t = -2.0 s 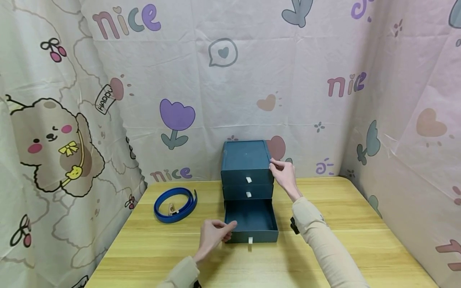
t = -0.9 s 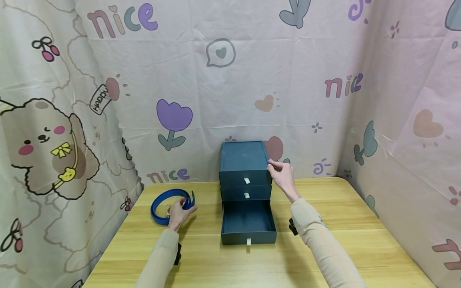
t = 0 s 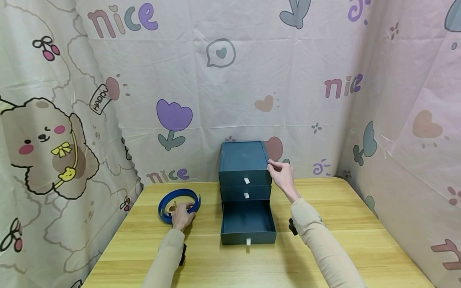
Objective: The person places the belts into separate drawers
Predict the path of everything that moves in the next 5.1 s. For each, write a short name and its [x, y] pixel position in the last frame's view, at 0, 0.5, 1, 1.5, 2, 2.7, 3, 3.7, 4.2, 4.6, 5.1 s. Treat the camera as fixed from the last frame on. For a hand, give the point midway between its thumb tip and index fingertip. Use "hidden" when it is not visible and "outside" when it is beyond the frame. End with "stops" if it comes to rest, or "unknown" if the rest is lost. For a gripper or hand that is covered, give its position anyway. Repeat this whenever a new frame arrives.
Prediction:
coiled blue belt: [179, 206] [180, 206] [183, 203] [186, 200] [191, 198] [199, 197] [204, 200] [215, 208] [227, 214] [236, 215] [247, 216]
left hand: [188, 209] [188, 209] [188, 208] [188, 208] [189, 205] [193, 206] [198, 210] [211, 219] [225, 224] [234, 225] [245, 226]

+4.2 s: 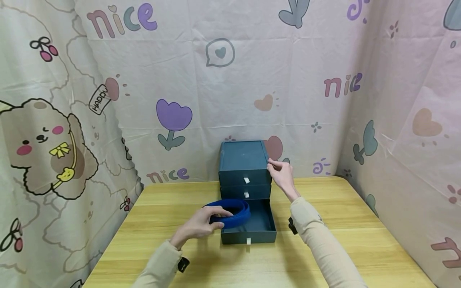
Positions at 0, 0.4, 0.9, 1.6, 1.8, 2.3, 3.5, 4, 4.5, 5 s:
coiled blue belt: [226, 214] [235, 215] [246, 216] [250, 217] [250, 217] [249, 215] stops
left hand: [224, 224] [234, 225] [244, 226] [248, 227] [248, 226] [248, 225] [246, 224] [245, 224] stops

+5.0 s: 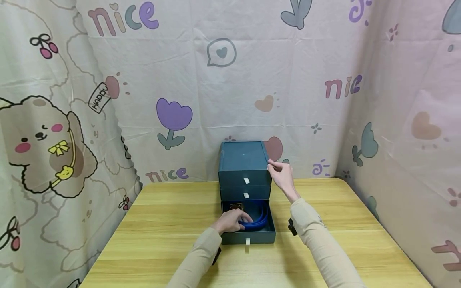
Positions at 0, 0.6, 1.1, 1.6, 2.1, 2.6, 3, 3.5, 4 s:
left hand: [243, 229] [243, 230] [245, 231] [248, 225] [250, 219] [248, 216] [246, 221] [244, 231] [244, 241]

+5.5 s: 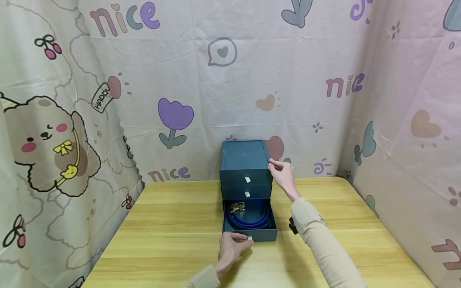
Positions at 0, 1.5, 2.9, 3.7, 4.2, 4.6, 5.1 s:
teal drawer with white pull tab: [249, 222] [249, 218] [248, 215] [247, 213] stops
left hand: [247, 245] [247, 234] [246, 229] [245, 225] [244, 223] [244, 221] [244, 218]

